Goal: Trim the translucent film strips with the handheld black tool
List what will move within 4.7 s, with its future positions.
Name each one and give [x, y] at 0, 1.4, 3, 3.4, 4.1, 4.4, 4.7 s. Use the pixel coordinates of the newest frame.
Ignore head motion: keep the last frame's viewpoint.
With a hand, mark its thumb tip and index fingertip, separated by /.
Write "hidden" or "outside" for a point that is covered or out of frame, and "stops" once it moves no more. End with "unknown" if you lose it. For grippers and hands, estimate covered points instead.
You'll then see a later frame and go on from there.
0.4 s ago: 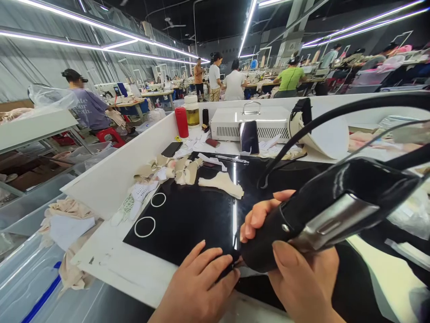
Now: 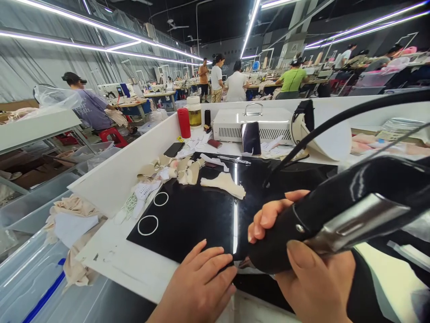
black handheld hot cutting tool: [339, 215] [324, 212] hidden [380, 200] [366, 204] [361, 214] [371, 220]
translucent film strip: [242, 268] [240, 263] [274, 267] [272, 267] [270, 268] [268, 270] [264, 272]
left hand: [236, 282]/[237, 270] [233, 271]/[239, 258] [253, 286]/[273, 250] [253, 301]/[275, 251] [255, 308]/[276, 250] stops

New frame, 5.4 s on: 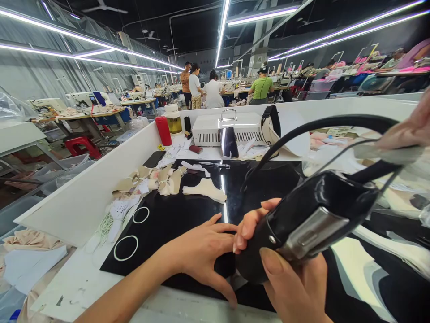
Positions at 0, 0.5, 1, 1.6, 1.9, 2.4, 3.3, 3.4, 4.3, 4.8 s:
black handheld hot cutting tool: [308, 224] [358, 203] [357, 208] [344, 203] [336, 201] [342, 207] [372, 240] [372, 240] [370, 215] [370, 228]
translucent film strip: [239, 280] [250, 257] [244, 254] [247, 251] [246, 253] [247, 253] [248, 258] [249, 258] [257, 268] [256, 268]
left hand: [240, 312]/[261, 256] [227, 273]/[236, 264] [219, 228]/[226, 227] [238, 256]/[245, 239] [264, 304]/[259, 249] [261, 305]/[260, 248] [260, 303]/[263, 253] [260, 303]/[264, 254] [253, 282]/[265, 270] [252, 284]/[264, 268]
right hand: [256, 237]/[261, 226] [306, 213]/[311, 193] [304, 220]/[310, 196] [296, 212]/[306, 193] [290, 213]/[298, 196] [294, 216]/[300, 197] [305, 248]/[310, 217] [304, 245]/[308, 217] [312, 229]/[316, 200] [315, 245]/[315, 211]

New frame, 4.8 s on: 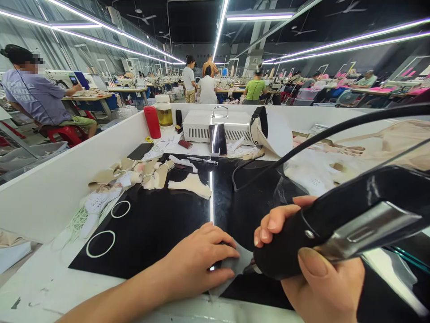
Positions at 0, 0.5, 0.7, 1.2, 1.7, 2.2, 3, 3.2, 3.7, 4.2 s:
black handheld hot cutting tool: [349, 224] [353, 221] [335, 211] [346, 216] [350, 235] [369, 200] [365, 198] [361, 199] [351, 198] hidden
translucent film strip: [237, 262] [237, 260] [235, 257] [238, 251] [237, 251] [245, 252] [242, 250] [243, 250] [243, 250] [235, 251]
left hand: [233, 278]/[245, 262] [233, 275]/[245, 259] [231, 290]/[243, 267] [233, 294]/[246, 265] [231, 292]/[244, 267] [239, 300]/[250, 264] [237, 303]/[252, 264] [237, 303]/[251, 264] [236, 304]/[253, 266] [220, 246]/[226, 236]
right hand: [297, 242]/[298, 208] [286, 232]/[294, 204] [285, 219]/[295, 197] [286, 228]/[292, 201] [286, 246]/[285, 213] [318, 209]/[326, 189] [309, 202]/[324, 187] [310, 200]/[324, 187] [305, 200]/[318, 187] unknown

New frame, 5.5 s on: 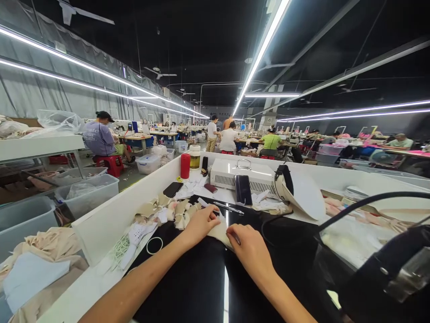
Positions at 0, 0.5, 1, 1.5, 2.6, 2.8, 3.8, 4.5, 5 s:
left hand: [223, 218]/[220, 212] [223, 225]/[221, 217] [234, 235]/[240, 233] outside outside outside outside [271, 318]/[270, 321] [267, 320]/outside
right hand: [228, 234]/[229, 237] [231, 242]/[227, 235] outside outside outside outside outside outside outside

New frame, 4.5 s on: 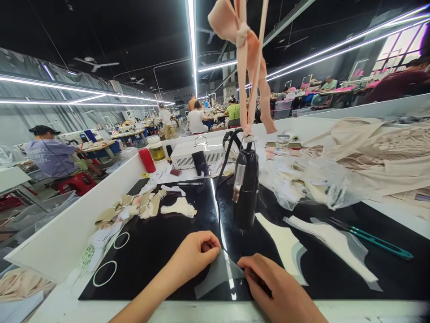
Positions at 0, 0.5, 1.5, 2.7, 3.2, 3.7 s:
translucent film strip: [223, 273] [232, 268] [226, 266] [238, 272] stops
translucent film strip: hidden hidden [324, 233] [251, 288] [247, 288] [241, 281]
left hand: [218, 251]/[219, 253] [216, 254]/[223, 259] [216, 252]/[222, 247] [246, 302]/[245, 270] [239, 288]/[234, 268] [224, 269]/[213, 273]
right hand: [251, 271]/[239, 273] [265, 269]/[256, 272] [343, 230]/[339, 238] [256, 277]/[257, 290] [245, 277]/[247, 291] [254, 276]/[260, 290]

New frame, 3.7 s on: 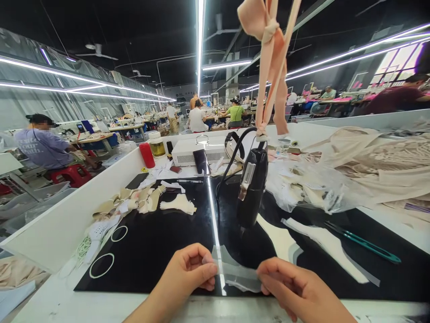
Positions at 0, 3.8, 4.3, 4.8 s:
translucent film strip: [224, 258] [224, 258] [222, 266] [222, 267]
translucent film strip: [240, 277] [226, 273] [222, 268] [223, 270]
left hand: [224, 265]/[212, 269] [223, 264]/[223, 262] [211, 261]/[212, 261] [212, 262]/[212, 267]

